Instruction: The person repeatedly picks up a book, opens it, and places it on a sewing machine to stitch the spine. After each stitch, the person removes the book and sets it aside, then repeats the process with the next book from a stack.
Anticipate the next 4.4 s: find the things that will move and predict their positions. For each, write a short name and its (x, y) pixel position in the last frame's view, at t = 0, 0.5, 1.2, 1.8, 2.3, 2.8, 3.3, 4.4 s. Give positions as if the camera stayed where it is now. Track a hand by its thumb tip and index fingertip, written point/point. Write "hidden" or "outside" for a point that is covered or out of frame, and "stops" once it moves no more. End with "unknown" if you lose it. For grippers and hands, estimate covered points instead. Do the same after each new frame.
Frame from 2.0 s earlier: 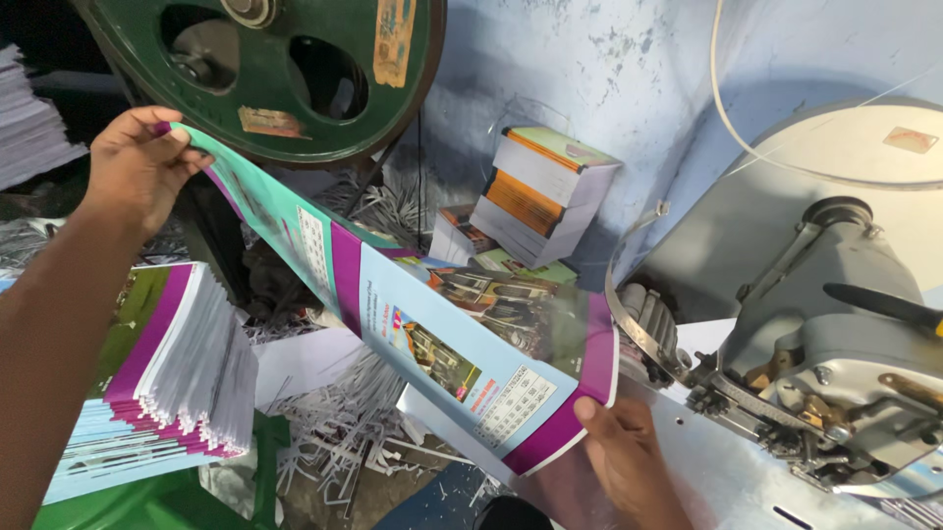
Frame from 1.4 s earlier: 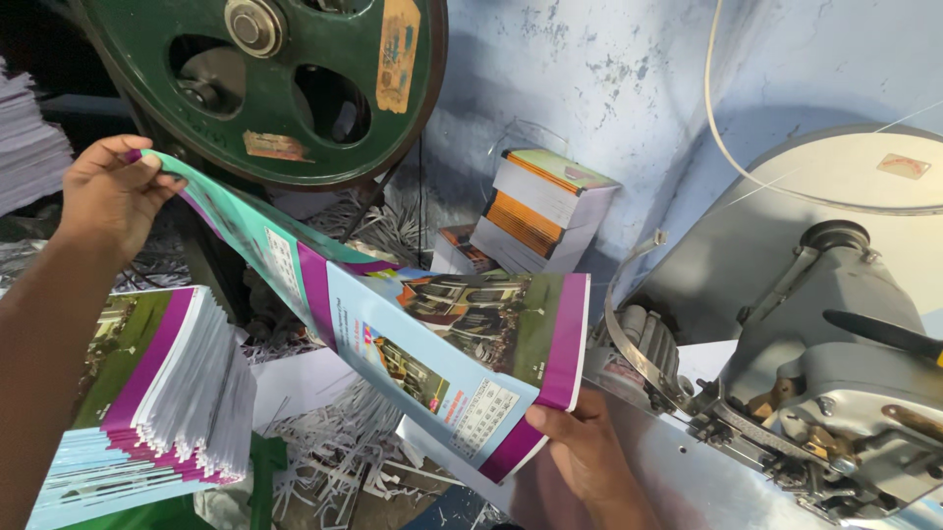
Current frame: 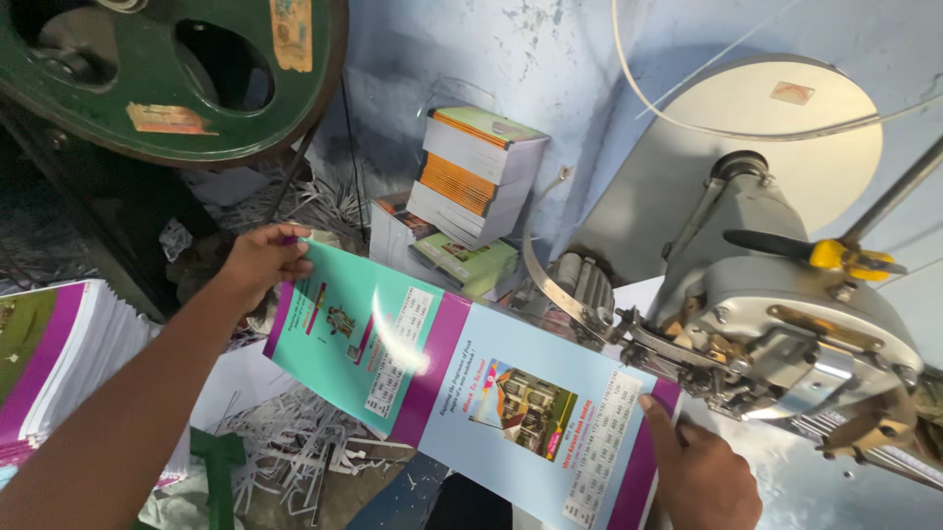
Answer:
teal and blue book with purple bands: (435, 368) (464, 377) (489, 385) (496, 394) (505, 398) (551, 418) (559, 420) (631, 446)
left hand: (301, 246)/(306, 237) (332, 254)/(336, 244) (351, 257)/(355, 247) (355, 261)/(359, 251) (365, 265)/(362, 253) (403, 284)/(400, 265) (410, 286)/(407, 268) (465, 306)/(462, 287)
right hand: (645, 404)/(668, 425) (681, 418)/(707, 462) (712, 436)/(748, 401) (727, 441)/(759, 413) (733, 451)/(772, 426) (793, 473)/(835, 450) (810, 474)/(847, 450) (755, 458)/(796, 428)

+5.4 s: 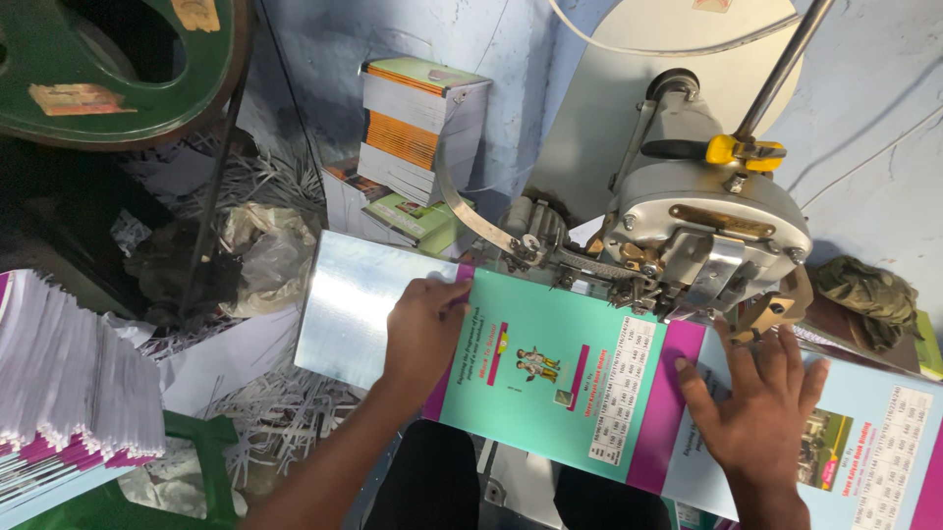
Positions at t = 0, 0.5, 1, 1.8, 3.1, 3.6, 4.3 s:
teal and blue book with purple bands: (666, 405) (676, 408) (716, 423) (759, 433) (860, 449) (907, 500) outside
left hand: (462, 307)/(466, 282) (469, 309)/(475, 285) (499, 321)/(511, 294) (533, 328)/(551, 305) (597, 360)/(612, 330) (629, 369)/(652, 343) (699, 399)/(714, 357)
right hand: (677, 372)/(725, 329) (688, 375)/(736, 344) (657, 380)/(695, 326) (697, 388)/(737, 342) (700, 393)/(735, 337) (822, 437)/(811, 351) outside

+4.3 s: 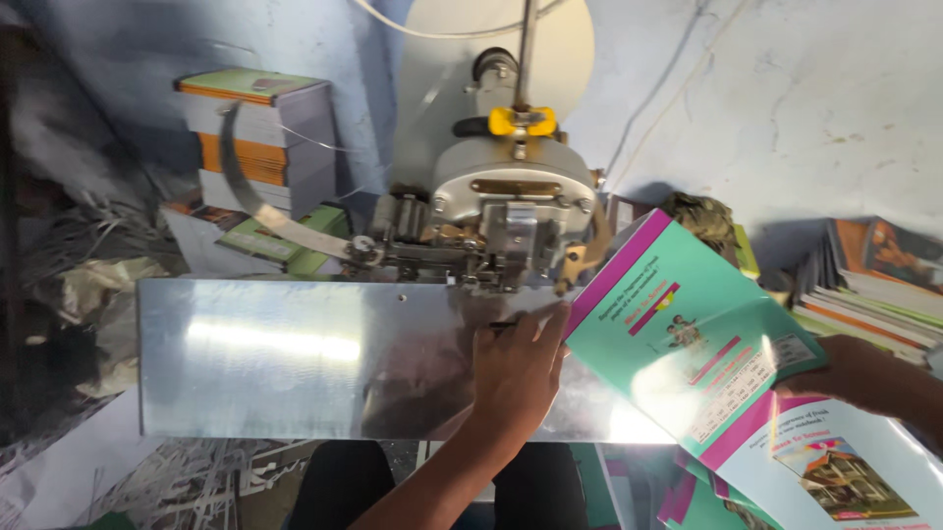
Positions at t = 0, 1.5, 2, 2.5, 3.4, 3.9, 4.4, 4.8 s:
teal and blue book with purple bands: (751, 420) (882, 483) (882, 483) (882, 483) hidden hidden hidden hidden
left hand: (562, 349)/(564, 309) (592, 378)/(584, 320) (577, 397)/(576, 352) (455, 378)/(444, 334) (299, 385)/(274, 345) (82, 433)/(35, 401) outside outside
right hand: (782, 393)/(786, 382) (864, 499)/(885, 460) (741, 377)/(765, 329) (545, 352)/(551, 301) (327, 341)/(302, 317) (286, 326)/(272, 284) stops

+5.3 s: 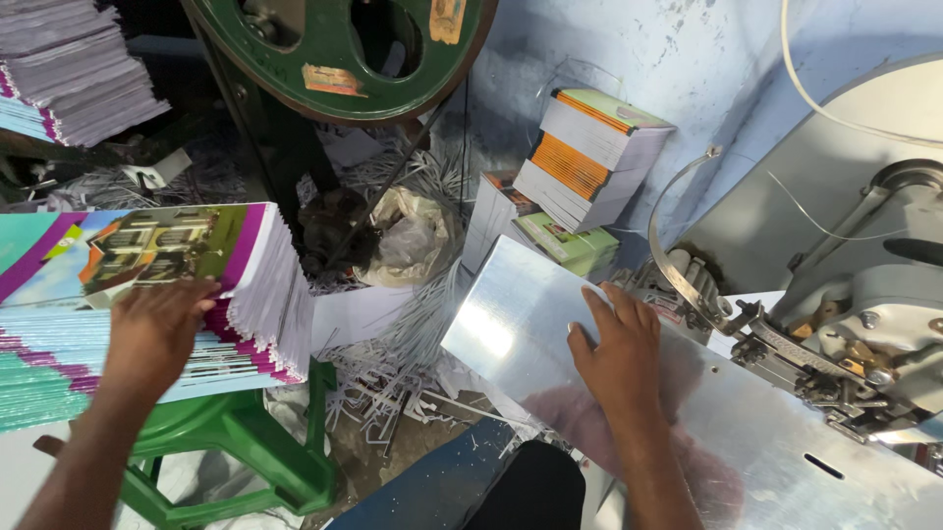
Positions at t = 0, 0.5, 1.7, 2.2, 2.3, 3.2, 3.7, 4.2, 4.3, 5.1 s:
teal and blue book with purple bands: (47, 256) (139, 274) (253, 294) (277, 297) (282, 299) (387, 334) (466, 342) (470, 360) (473, 362) (519, 321)
left hand: (204, 307)/(214, 287) (321, 328)/(322, 307) (411, 269)/(398, 223) (421, 262)/(406, 234) (422, 260)/(406, 236) (469, 257)/(454, 252) (375, 205)/(349, 218) (335, 237)/(313, 241) (339, 239)/(312, 220) (266, 257)/(286, 214)
right hand: (576, 326)/(586, 292) (545, 314)/(559, 289) (454, 344)/(456, 312) (475, 346)/(480, 312) (481, 348)/(499, 306) (584, 402)/(569, 395) (671, 445)/(655, 432) (680, 457)/(666, 442) (686, 458)/(668, 446) (741, 478)/(716, 462)

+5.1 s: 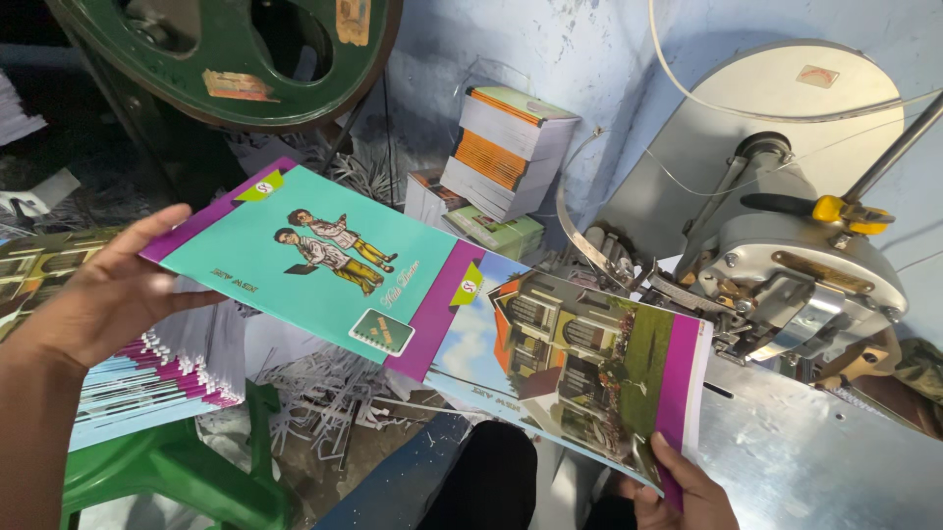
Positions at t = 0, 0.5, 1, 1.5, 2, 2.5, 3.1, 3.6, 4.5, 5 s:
teal and blue book with purple bands: (439, 309) (427, 327) (425, 327) (438, 313) (427, 326) (421, 305) (430, 279) (438, 297) (454, 314) (481, 330)
left hand: (173, 268)/(195, 222) (206, 238)/(200, 222) (212, 227)/(208, 212) (230, 220)/(223, 205) (226, 222)/(220, 205) (202, 210)/(192, 193) (260, 167)/(257, 157) (310, 178)/(307, 165) (350, 202)/(352, 189) (370, 216)/(372, 206)
right hand: (662, 438)/(643, 427) (676, 451)/(655, 439) (683, 468)/(678, 451) (655, 459)/(642, 429) (618, 451)/(631, 422) (607, 422)/(603, 396) (643, 356)/(619, 349) (661, 373)/(651, 351) (657, 380)/(665, 400) (693, 394)/(701, 416)

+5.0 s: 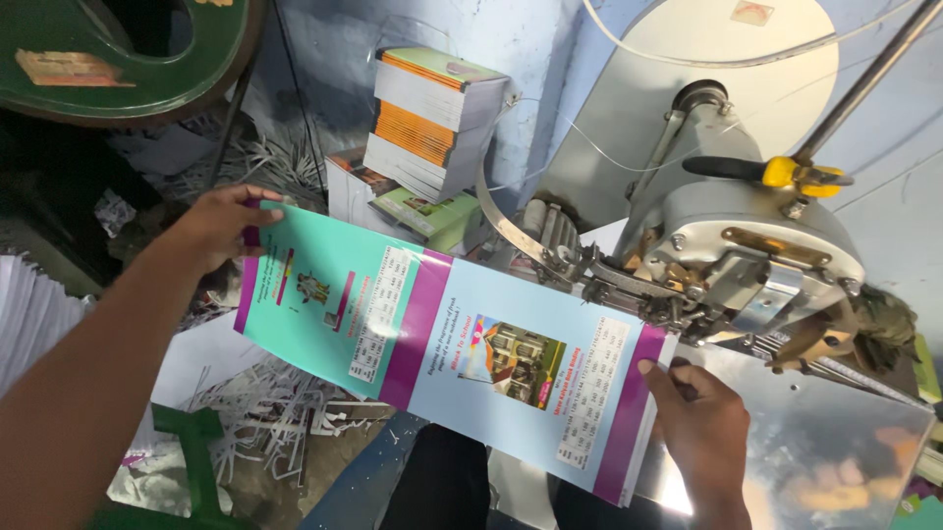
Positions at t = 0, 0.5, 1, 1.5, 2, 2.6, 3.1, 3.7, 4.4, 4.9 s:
teal and blue book with purple bands: (418, 330) (444, 338) (450, 343) (460, 345) (464, 348) (464, 347) (464, 350) (479, 353) (509, 362) (526, 368)
left hand: (277, 216)/(279, 203) (299, 224)/(300, 211) (306, 226)/(308, 214) (313, 228)/(314, 216) (316, 230)/(318, 221) (315, 230)/(316, 218) (322, 235)/(323, 219) (337, 240)/(337, 218) (361, 250)/(358, 221) (378, 253)/(375, 225)
right hand: (645, 368)/(655, 388) (670, 382)/(713, 337) (674, 389)/(704, 339) (688, 390)/(715, 339) (694, 389)/(721, 344) (692, 389)/(719, 341) (672, 378)/(717, 337) (671, 384)/(696, 335) (705, 392)/(730, 344) (724, 404)/(753, 365)

